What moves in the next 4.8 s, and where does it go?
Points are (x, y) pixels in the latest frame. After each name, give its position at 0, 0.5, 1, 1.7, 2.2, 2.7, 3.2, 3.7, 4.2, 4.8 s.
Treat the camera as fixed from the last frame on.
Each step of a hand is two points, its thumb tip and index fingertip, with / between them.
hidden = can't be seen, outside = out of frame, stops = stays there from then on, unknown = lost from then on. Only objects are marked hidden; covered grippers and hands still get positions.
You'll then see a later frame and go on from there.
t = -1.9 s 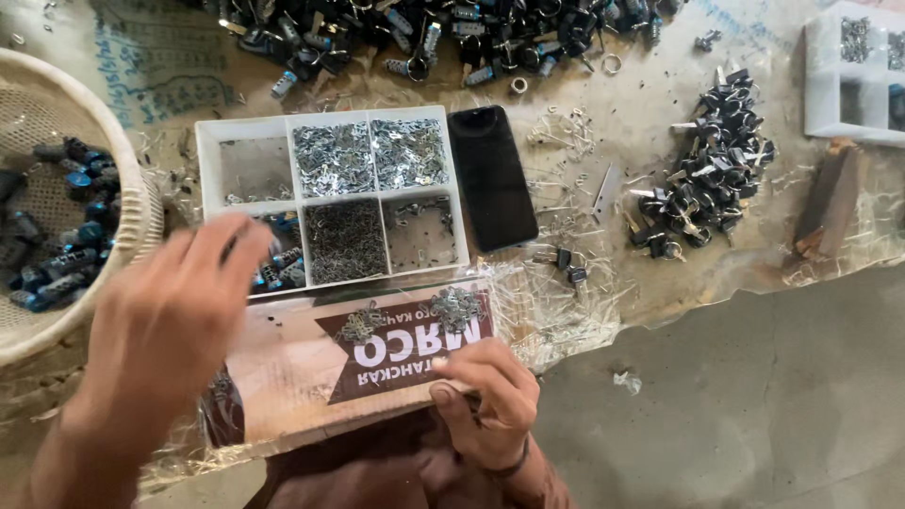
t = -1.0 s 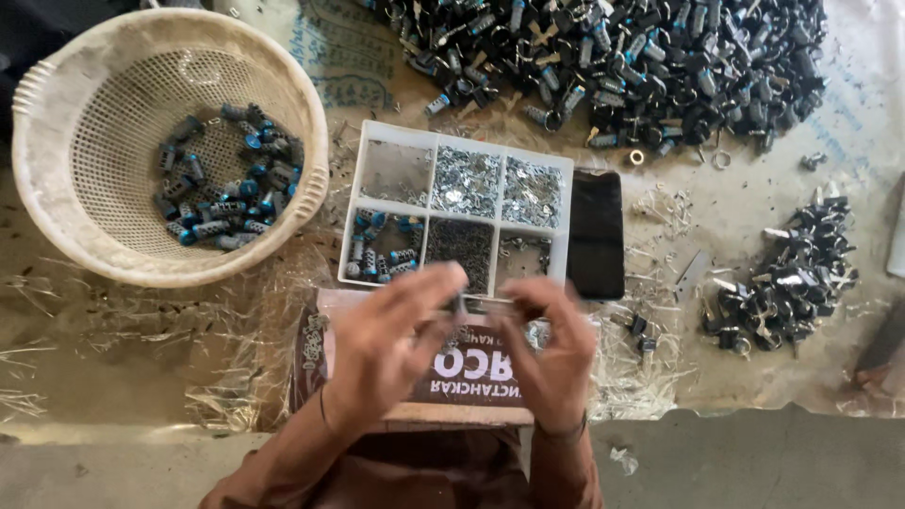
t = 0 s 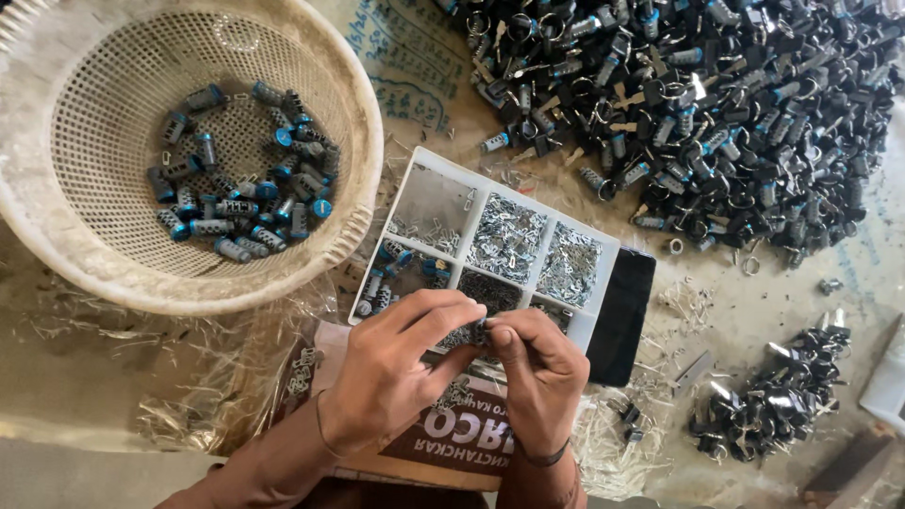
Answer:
right hand: (502, 329)/(499, 327) (500, 329)/(493, 330) (498, 332)/(493, 337) (484, 315)/(490, 303) (497, 318)/(504, 312) (488, 340)/(489, 341) (487, 347)/(490, 343) (503, 339)/(504, 328) (504, 336)/(521, 327) (507, 337)/(522, 325)

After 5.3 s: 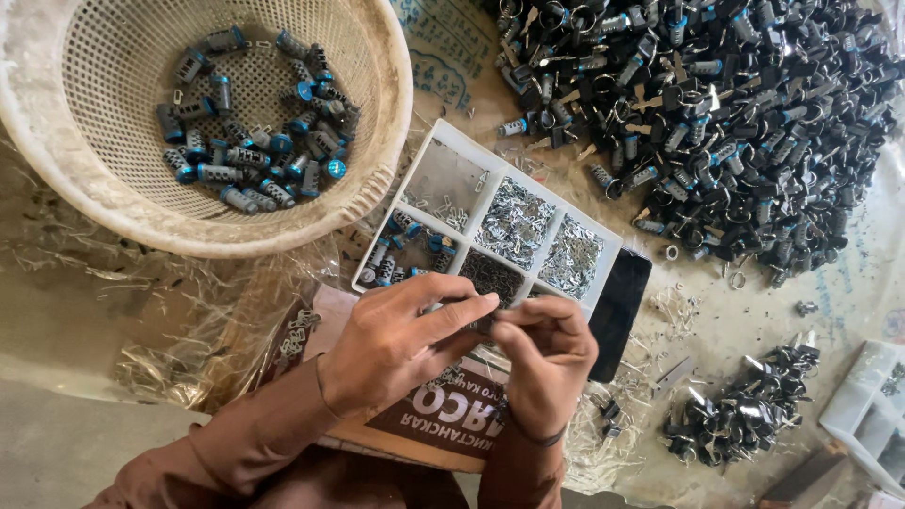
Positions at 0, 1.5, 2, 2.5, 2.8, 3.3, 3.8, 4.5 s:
grey lock cylinder with blue cap: (485, 324) (478, 314) (480, 320) (455, 329) (460, 355) (420, 422) (449, 486) (440, 466)
left hand: (478, 339)/(492, 298) (471, 331)/(483, 290) (476, 334)/(488, 296) (451, 346)/(454, 327) (452, 373)/(460, 339) (422, 446)/(421, 392) (434, 502)/(458, 465) (426, 481)/(447, 445)
right hand: (502, 324)/(529, 302) (493, 318)/(498, 308) (508, 316)/(506, 317) (491, 310)/(494, 281) (463, 383)/(485, 338) (438, 474)/(487, 455) (409, 477)/(428, 459) (410, 484)/(424, 465)

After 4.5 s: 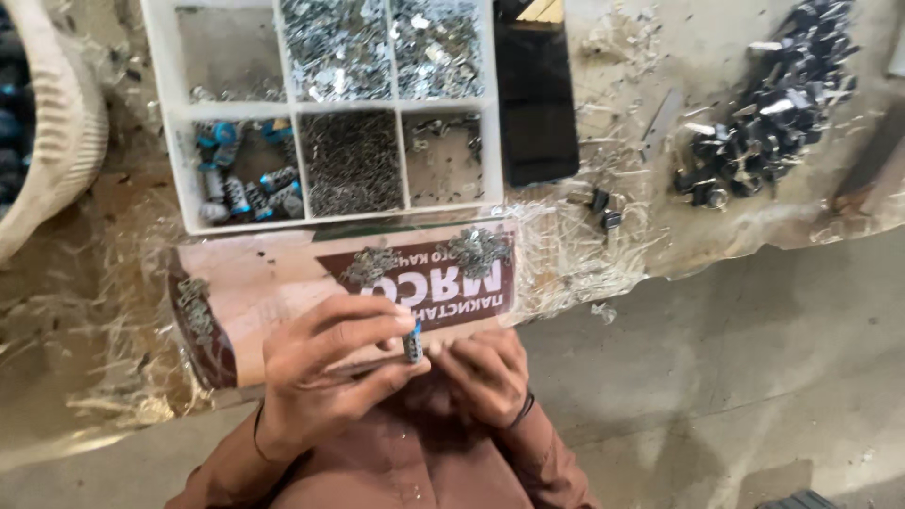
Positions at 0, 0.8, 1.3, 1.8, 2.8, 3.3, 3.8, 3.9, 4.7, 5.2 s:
grey lock cylinder with blue cap: (413, 342) (420, 352) (417, 354) (371, 331) (406, 347) (405, 356) (116, 364) (135, 365) (323, 363) (375, 343)
left hand: (412, 362)/(403, 320) (414, 372)/(412, 329) (410, 366)/(417, 333) (375, 353)/(360, 312) (397, 366)/(397, 321) (394, 377)/(394, 336) (153, 375)/(72, 353) (169, 374)/(88, 354) (332, 380)/(305, 345) (370, 366)/(362, 322)
right hand: (436, 368)/(432, 347) (471, 343)/(481, 341) (439, 359)/(444, 339) (402, 348)/(413, 263) (431, 338)/(433, 331) (431, 354)/(436, 331) (289, 375)/(277, 314) (261, 380)/(245, 292) (399, 398)/(392, 391) (408, 345)/(422, 332)

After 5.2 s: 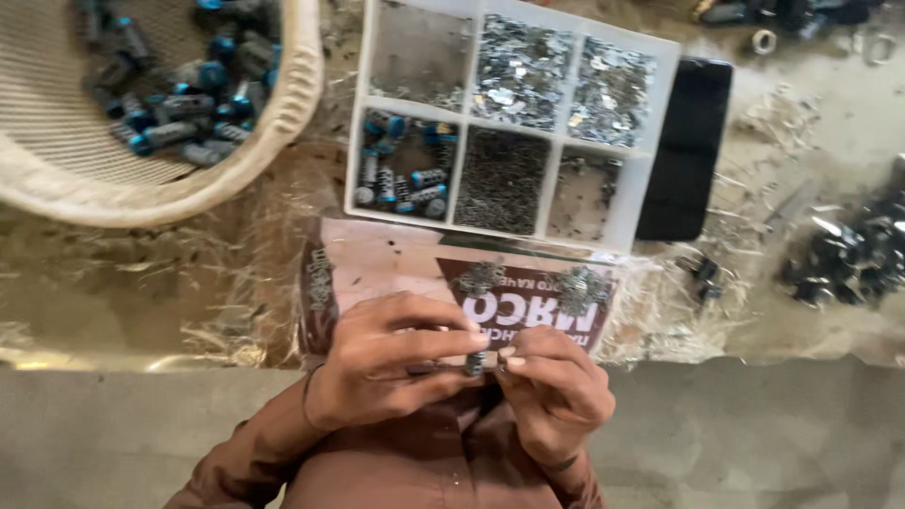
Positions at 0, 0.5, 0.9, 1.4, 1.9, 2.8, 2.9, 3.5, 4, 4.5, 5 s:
grey lock cylinder with blue cap: (474, 359) (484, 354) (488, 356) (492, 367) (467, 336) (483, 352) (489, 354) (495, 374) (471, 384) (240, 338) (410, 385)
left hand: (459, 378)/(472, 338) (466, 373)/(483, 332) (470, 371)/(490, 332) (480, 380)/(495, 346) (465, 359)/(465, 315) (472, 371)/(483, 332) (473, 376)/(490, 337) (478, 388)/(496, 352) (457, 394)/(466, 362) (264, 351)/(208, 321) (412, 396)/(400, 363)
right hand: (493, 366)/(515, 359) (498, 352)/(510, 344) (494, 355)/(511, 351) (506, 363)/(514, 344) (467, 357)/(522, 290) (487, 392)/(483, 382) (503, 395)/(503, 386) (506, 364)/(524, 370) (489, 374)/(487, 350) (335, 340)/(345, 257) (440, 379)/(441, 374)

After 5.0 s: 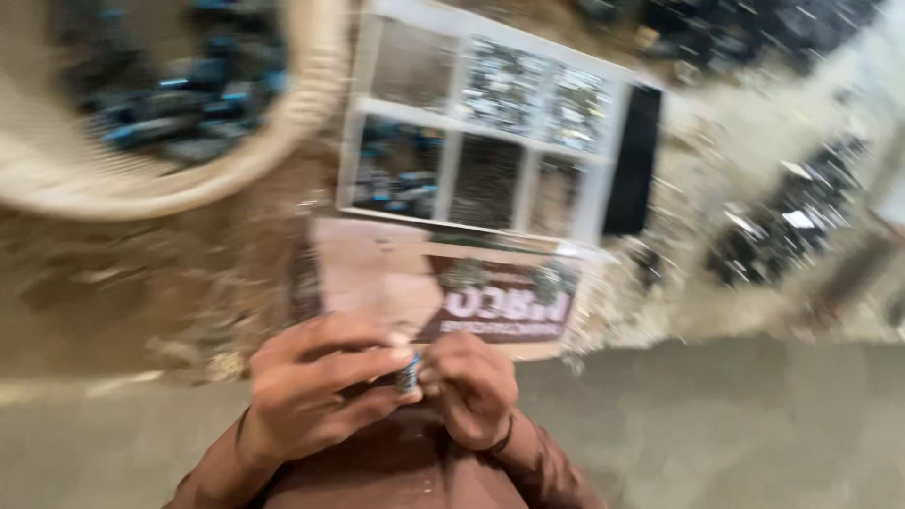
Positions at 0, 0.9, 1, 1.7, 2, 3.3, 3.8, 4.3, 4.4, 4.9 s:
grey lock cylinder with blue cap: (407, 373) (449, 361) (450, 359) (294, 313) (290, 322) (455, 348) (468, 352) (475, 350) (480, 350) (509, 334)
left hand: (407, 386)/(399, 351) (438, 375)/(442, 335) (441, 378)/(444, 337) (314, 332)/(277, 296) (305, 336)/(263, 301) (444, 367)/(448, 329) (452, 370)/(469, 329) (465, 375)/(478, 330) (476, 375)/(487, 331) (482, 345)/(507, 326)
right hand: (425, 374)/(427, 369) (461, 359)/(472, 356) (459, 359)/(472, 353) (364, 345)/(364, 298) (336, 354)/(346, 281) (489, 338)/(493, 333) (477, 354)/(483, 348) (486, 363)/(496, 321) (489, 353)/(495, 314) (637, 289)/(669, 281)

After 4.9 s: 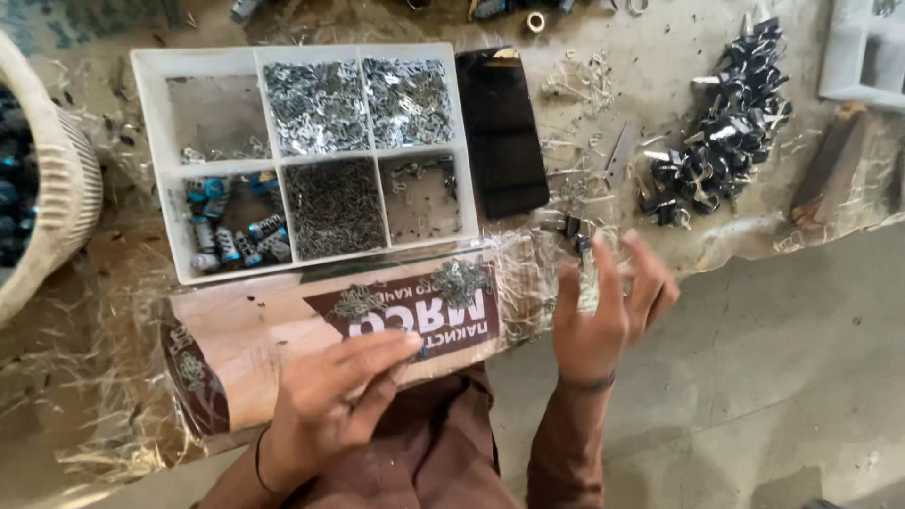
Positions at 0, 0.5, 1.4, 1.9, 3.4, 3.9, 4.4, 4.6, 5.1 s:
pair of black-headed keys: (575, 235) (510, 334) (441, 345) hidden hidden hidden hidden hidden hidden
pair of black-headed keys: hidden hidden hidden hidden (602, 248) (567, 239) stops
grey lock cylinder with blue cap: hidden hidden hidden hidden hidden hidden (420, 292) (419, 290) (319, 216)
left hand: (396, 366)/(409, 341) (418, 353)/(424, 327) (395, 364)/(396, 338) (300, 337)/(285, 304) (294, 292)/(281, 268) (262, 239)/(262, 209) (390, 353)/(416, 290) (399, 321)/(399, 265) (330, 242)/(304, 174)
right hand: (559, 258)/(589, 240) (516, 340)/(525, 324) (433, 344)/(433, 330) (496, 206)/(491, 196) (624, 220)/(625, 211) (555, 246)/(574, 229) (445, 311)/(447, 288) (437, 291)/(440, 274) (345, 200)/(349, 186)

